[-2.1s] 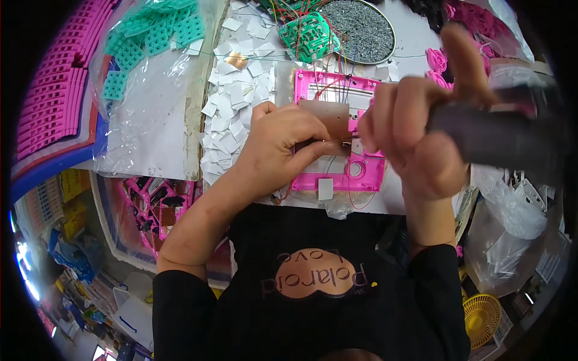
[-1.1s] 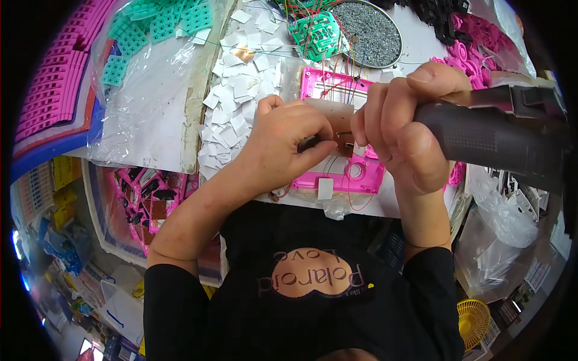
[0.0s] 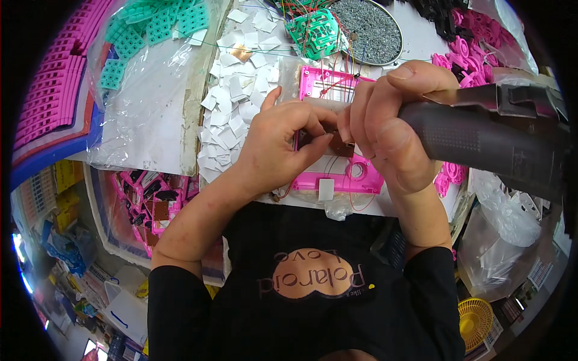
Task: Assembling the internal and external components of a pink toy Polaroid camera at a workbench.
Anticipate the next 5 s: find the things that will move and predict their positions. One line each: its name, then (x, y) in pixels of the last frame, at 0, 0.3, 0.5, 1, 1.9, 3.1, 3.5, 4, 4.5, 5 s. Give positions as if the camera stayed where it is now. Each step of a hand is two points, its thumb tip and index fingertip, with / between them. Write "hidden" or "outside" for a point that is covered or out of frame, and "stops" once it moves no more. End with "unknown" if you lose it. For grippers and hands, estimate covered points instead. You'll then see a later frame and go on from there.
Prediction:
black electric screwdriver: (465, 134) (466, 135) (464, 136) (458, 127) (455, 122) (491, 222) (449, 166) (439, 170) (452, 115) (429, 78)
left hand: (324, 139)/(316, 137) (323, 140)/(315, 137) (324, 141)/(317, 137) (324, 141)/(320, 137) (328, 138)/(325, 129) (305, 146)/(318, 156) (306, 167)/(305, 161) (311, 165)/(311, 158) (301, 144)/(300, 117) (314, 195)/(312, 174)
right hand: (374, 134)/(388, 48) (374, 133)/(387, 48) (376, 134)/(386, 50) (359, 128)/(366, 52) (341, 107)/(357, 76) (457, 293)/(522, 221) (354, 159)/(371, 116) (342, 180)/(358, 116) (348, 105)/(357, 55) (315, 93)/(321, 40)

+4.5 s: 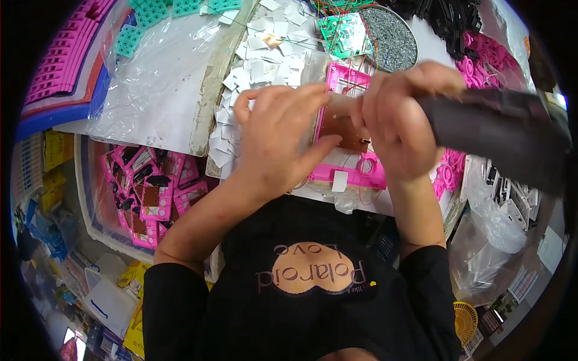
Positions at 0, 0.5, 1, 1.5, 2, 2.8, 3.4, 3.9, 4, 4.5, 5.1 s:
black electric screwdriver: (465, 124) (447, 91) (509, 93) stops
small copper square with white backing: (340, 181) (340, 181) (340, 140) (339, 144) (336, 147) (337, 144) (336, 143) (335, 145) (336, 144) (336, 146) (344, 150)
left hand: (320, 136)/(326, 109) (325, 187)/(329, 165) (331, 135)/(329, 137) (329, 149)/(333, 146) (323, 156)/(321, 148) (330, 151)/(328, 143) (324, 150)/(325, 141) (322, 153)/(321, 146) (323, 151)/(323, 147) (323, 150)/(320, 148) (336, 151)/(336, 149)
right hand: (392, 102)/(408, 62) (357, 86)/(369, 41) (359, 148)/(364, 130) (348, 145)/(351, 146) (345, 151)/(346, 145) (345, 152)/(346, 145) (346, 146)/(349, 143) (345, 150)/(347, 144) (346, 149)/(348, 145) (346, 150)/(349, 144) (348, 159)/(353, 147)

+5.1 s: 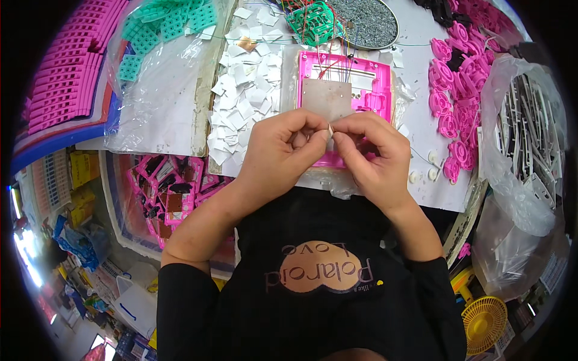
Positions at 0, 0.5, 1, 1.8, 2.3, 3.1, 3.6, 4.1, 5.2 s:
small copper square with white backing: (331, 134) (316, 140) (317, 132) (312, 139) (308, 139) (313, 139) (314, 139) (314, 138) (317, 142)
red wire with metal contact: (286, 175) (286, 175) (286, 175) (289, 177) (305, 101) (292, 89) (359, 143) (331, 164) (347, 155)
left hand: (322, 135)/(324, 134) (320, 128)/(317, 124) (316, 131)/(325, 120) (288, 168)/(283, 160) (320, 94)/(327, 105) (301, 93)/(307, 94) (337, 149)/(343, 137) (300, 180)/(318, 140) (292, 162)/(299, 147)
right hand: (335, 141)/(337, 128) (327, 151)/(327, 142) (328, 151)/(322, 144) (334, 166)/(319, 144) (334, 163)/(318, 133) (338, 165)/(321, 145) (368, 147)/(366, 131) (348, 166)/(346, 153) (371, 173)/(375, 163)

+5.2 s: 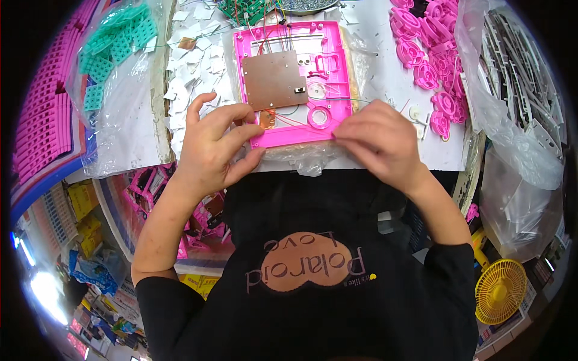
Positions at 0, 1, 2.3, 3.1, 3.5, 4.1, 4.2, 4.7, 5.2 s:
red wire with metal contact: (307, 128) (315, 134) (343, 130) (320, 133) stops
black wire with metal contact: hidden hidden hidden (273, 63) (277, 56) (299, 45) (306, 50) (302, 48) (298, 46)
left hand: (256, 149)/(257, 131) (280, 152)/(290, 135) (329, 171)/(341, 136) (267, 75)/(265, 65) (262, 66)/(262, 59) (239, 40)/(235, 33) (247, 39)/(236, 34) (260, 36)/(250, 34) (280, 43)/(277, 39)
right hand: (343, 143)/(343, 131) (344, 142)/(343, 131) (350, 125)/(357, 116) (286, 71)/(280, 58) (288, 56)/(280, 43) (307, 41)/(315, 36) (318, 51)/(324, 46) (303, 44)/(306, 42) (291, 146)/(270, 136)

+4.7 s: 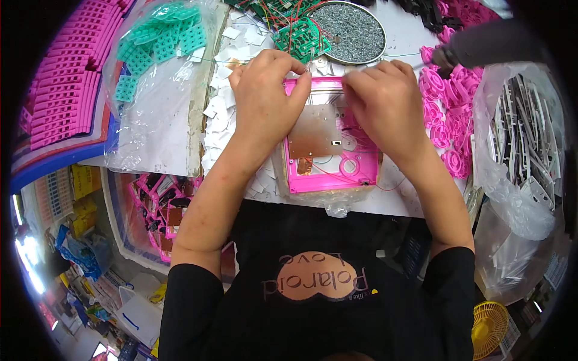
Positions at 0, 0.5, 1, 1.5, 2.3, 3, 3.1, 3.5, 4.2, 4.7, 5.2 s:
black wire with metal contact: (343, 99) (340, 97) (337, 94) hidden hidden (350, 110) (349, 110) (345, 109) hidden hidden hidden
left hand: (306, 78)/(298, 72) (325, 90)/(322, 85) (328, 100)/(328, 96) (318, 89)/(316, 85) (340, 110)/(339, 104) (336, 104)/(331, 104) (339, 108)/(333, 106) (336, 105)/(326, 100) (341, 103)/(340, 97) (326, 97)/(326, 95) (332, 101)/(331, 95)
right hand: (344, 96)/(348, 95) (320, 187)/(305, 177) (347, 100)/(349, 90) (346, 99)/(345, 91) (351, 135)/(355, 128) (358, 120)/(361, 113) (357, 120)/(360, 112) (348, 114)/(352, 109) (354, 136)/(348, 120) (351, 134)/(341, 113) (353, 137)/(340, 108)

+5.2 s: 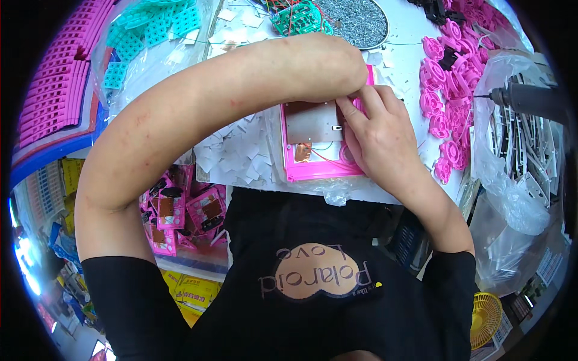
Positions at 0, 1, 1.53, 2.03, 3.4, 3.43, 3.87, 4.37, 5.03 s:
black wire with metal contact: hidden (321, 71) (329, 98) (320, 90) hidden hidden hidden hidden hidden
left hand: (333, 85)/(331, 80) (311, 77)/(307, 67) (310, 95)/(315, 90) (307, 96)/(306, 92) (303, 89)/(298, 82) (303, 89)/(299, 82) (298, 129)/(304, 97) (310, 89)/(299, 89) (315, 84)/(307, 79)
right hand: (354, 123)/(341, 93) (328, 81)/(329, 69) (356, 92)/(339, 63) outside (351, 112)/(337, 81) (350, 112)/(334, 81) (343, 118)/(333, 90) (344, 122)/(336, 98) (359, 111)/(348, 72)

